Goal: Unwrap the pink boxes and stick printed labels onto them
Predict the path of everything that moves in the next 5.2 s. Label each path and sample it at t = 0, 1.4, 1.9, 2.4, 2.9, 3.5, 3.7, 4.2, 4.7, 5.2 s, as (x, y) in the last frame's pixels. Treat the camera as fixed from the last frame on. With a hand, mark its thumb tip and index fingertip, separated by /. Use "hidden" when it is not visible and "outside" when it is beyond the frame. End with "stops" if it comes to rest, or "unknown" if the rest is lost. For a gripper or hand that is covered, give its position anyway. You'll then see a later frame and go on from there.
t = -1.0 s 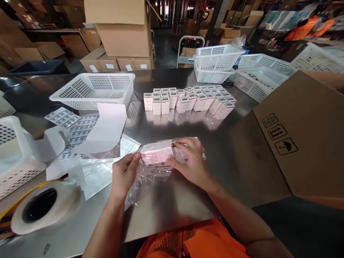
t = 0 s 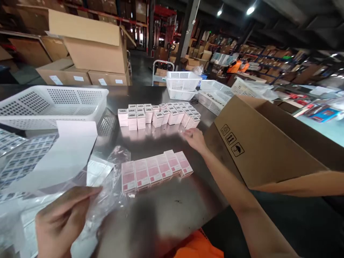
pink box: (128, 176) (126, 180) (129, 193) (127, 186) (120, 182) (117, 194) (126, 185) (117, 179) (118, 182) (111, 172)
crumpled clear plastic wrap: (107, 188) (91, 231) stops
right hand: (183, 133)/(186, 132) (146, 181)/(140, 164) (132, 199)/(127, 172) (142, 189)/(139, 179) (150, 186)/(144, 171) (153, 200)/(157, 204) (142, 198)/(149, 183) (147, 175)/(137, 178) (146, 169)/(135, 179) (139, 187)/(152, 175)

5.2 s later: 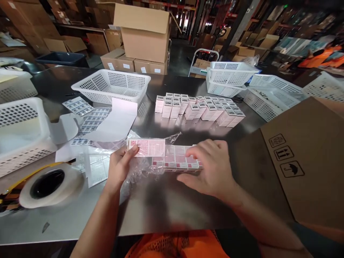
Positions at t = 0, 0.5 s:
pink box: (147, 148) (142, 142)
right hand: (176, 165)/(187, 159) (206, 145)/(198, 152)

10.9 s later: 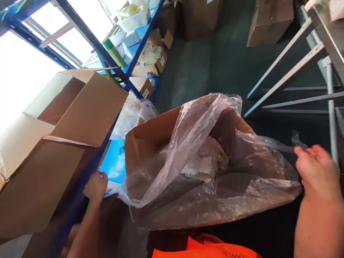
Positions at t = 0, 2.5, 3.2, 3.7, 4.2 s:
cardboard bin with plastic liner: (202, 165) (201, 138) (199, 112) (209, 108) (209, 108)
right hand: (289, 139)/(304, 132) (251, 131)/(249, 130) (239, 120)/(240, 118) (262, 155)/(271, 151) outside

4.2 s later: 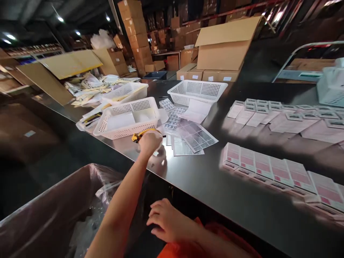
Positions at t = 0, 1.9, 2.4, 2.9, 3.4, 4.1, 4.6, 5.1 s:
cardboard bin with plastic liner: (67, 217) (67, 217) (67, 217) (67, 217) (56, 238) (70, 217) (75, 208) (79, 203)
yellow tape dispenser with tape roll: hidden (178, 237) (142, 183) (146, 143) stops
strip of clear tape: hidden hidden outside (171, 220) (146, 205) (115, 184) (114, 184) (118, 188)
right hand: (153, 232)/(149, 225) (197, 226)/(203, 238) outside (176, 223)/(174, 225) (147, 214)/(147, 205) (117, 181)/(116, 182) (114, 187)/(115, 182) (118, 184)/(118, 185)

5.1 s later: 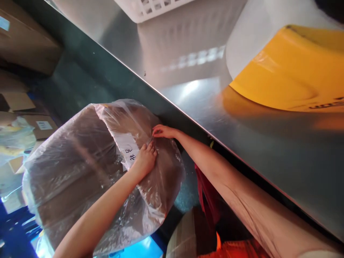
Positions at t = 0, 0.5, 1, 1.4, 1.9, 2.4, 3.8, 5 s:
cardboard bin with plastic liner: (102, 178) (101, 177) (98, 182) outside hidden hidden hidden hidden
left hand: (154, 156)/(159, 151) (155, 158)/(157, 148) (158, 163)/(158, 149) (174, 151)/(167, 143) unknown
right hand: (152, 134)/(151, 132) (152, 129)/(158, 120) (148, 139)/(148, 134) (181, 155)/(181, 145) outside unknown

